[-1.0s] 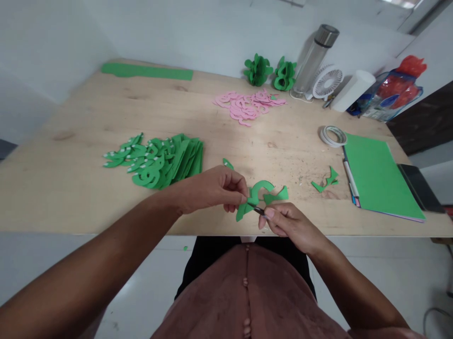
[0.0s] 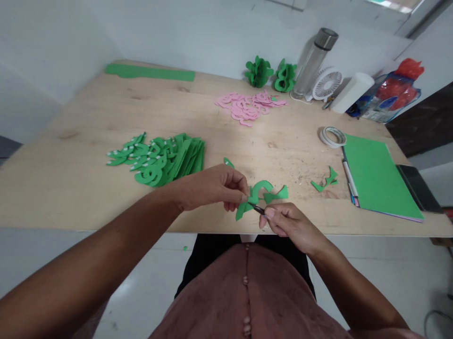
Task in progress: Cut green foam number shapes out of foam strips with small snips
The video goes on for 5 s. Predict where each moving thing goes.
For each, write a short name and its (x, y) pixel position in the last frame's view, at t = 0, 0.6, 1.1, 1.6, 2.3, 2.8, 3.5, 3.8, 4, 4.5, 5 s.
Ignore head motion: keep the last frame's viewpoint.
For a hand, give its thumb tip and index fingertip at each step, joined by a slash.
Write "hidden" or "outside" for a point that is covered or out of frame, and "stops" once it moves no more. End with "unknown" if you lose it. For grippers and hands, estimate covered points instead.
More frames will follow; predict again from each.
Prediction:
small snips with blue handles: (261, 211) (261, 211) (261, 211) (261, 210) (261, 209) (262, 209) (261, 208) (262, 207) (263, 208) (287, 185) (269, 185)
curvy green foam number cutout: (254, 194) (254, 195) (254, 195) (254, 194) (254, 193) (254, 192) (253, 191) (254, 191) (255, 190) (254, 181) (250, 184)
left hand: (248, 204)/(243, 205) (249, 204)/(243, 205) (248, 204)/(244, 204) (248, 203)/(243, 205) (248, 200)/(244, 202) (250, 201)/(243, 203) (249, 200)/(242, 202) (251, 200)/(245, 202) (251, 199)/(246, 200) (254, 190)/(247, 193) (255, 192)/(250, 196)
right hand: (265, 208)/(262, 229) (264, 209)/(262, 231) (265, 208)/(262, 230) (264, 208)/(262, 230) (264, 207)/(262, 228) (265, 208)/(263, 229) (263, 207)/(262, 228) (264, 207)/(264, 227) (267, 208)/(267, 229) (282, 191)/(271, 201) (255, 189)/(259, 200)

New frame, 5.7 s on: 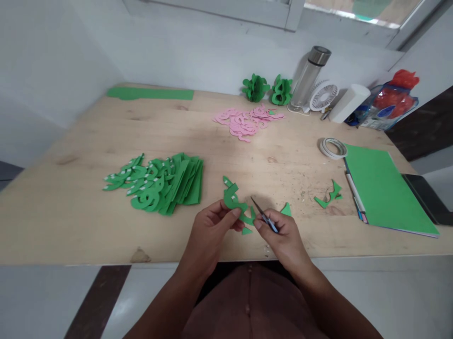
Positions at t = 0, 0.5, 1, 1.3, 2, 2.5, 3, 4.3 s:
small snips with blue handles: (265, 217) (275, 214) (276, 215) (265, 215) (267, 216) (277, 215) (280, 217) (300, 207)
curvy green foam number cutout: (239, 206) (214, 205) (225, 211) (228, 215) (227, 195) (231, 195) (230, 192) (226, 186)
left hand: (246, 211)/(242, 212) (216, 210)/(213, 217) (219, 211)/(226, 212) (223, 217)/(231, 217) (217, 199)/(218, 208) (227, 207)/(227, 207) (229, 209)/(233, 213) (240, 235)/(245, 218)
right hand: (253, 220)/(259, 232) (264, 220)/(267, 231) (266, 219)/(269, 231) (255, 220)/(257, 233) (256, 223)/(253, 233) (266, 220)/(261, 228) (269, 222)/(264, 232) (290, 211)/(284, 217)

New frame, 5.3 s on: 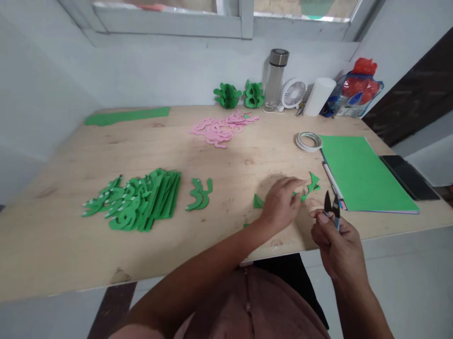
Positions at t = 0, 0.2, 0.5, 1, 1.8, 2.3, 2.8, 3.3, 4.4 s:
small snips with blue handles: (332, 210) (316, 207) (309, 207) (316, 213) (294, 209) (290, 210) (282, 212) (274, 215) (253, 209)
green foam strip with drawn outline: hidden hidden hidden hidden (145, 205) (143, 210) (149, 225) hidden (236, 220)
plain green foam strip: hidden hidden hidden hidden hidden (133, 210) (148, 222) (177, 217) (177, 217)
flared green foam offcut: (301, 198) (281, 204) stops
left hand: (296, 195)/(306, 184) (259, 220)/(265, 207) (241, 234)/(248, 227) (255, 219)/(254, 221) (143, 228)/(145, 235) (103, 236)/(115, 241) (123, 246)/(128, 251) unknown
right hand: (317, 212)/(311, 216) (304, 212)/(300, 215) (296, 212)/(293, 214) (300, 217)/(297, 219) (281, 216)/(279, 217) (277, 217)/(276, 219) (270, 220)/(269, 224) (260, 224)/(258, 229) (238, 219)/(254, 231)

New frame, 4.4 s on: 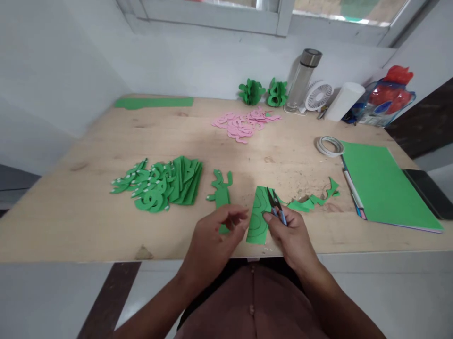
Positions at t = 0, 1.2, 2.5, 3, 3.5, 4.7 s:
green foam strip with drawn outline: (260, 215) (249, 176) (254, 179) stops
left hand: (247, 223)/(249, 218) (268, 183)/(262, 187) (276, 185)/(270, 186) stops
right hand: (263, 213)/(276, 228) (290, 196)/(271, 206) (283, 196)/(277, 224) (283, 198)/(275, 220) (284, 199)/(275, 220) (282, 199)/(268, 212)

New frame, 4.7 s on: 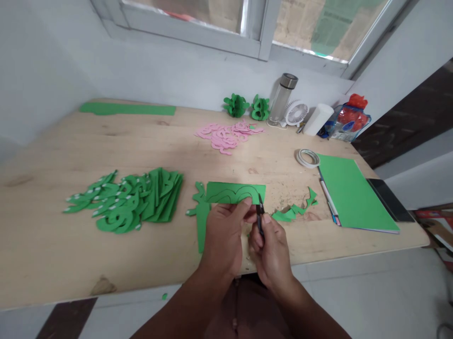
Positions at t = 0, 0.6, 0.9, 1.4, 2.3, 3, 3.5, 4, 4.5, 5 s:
left hand: (258, 200)/(253, 203) (254, 202)/(250, 206) (253, 201)/(246, 207) (255, 200)/(251, 210) (254, 202)/(251, 211) (255, 204)/(249, 217) (254, 204)/(249, 220) (254, 205)/(247, 220) (251, 204)/(247, 210) (251, 204)/(248, 210)

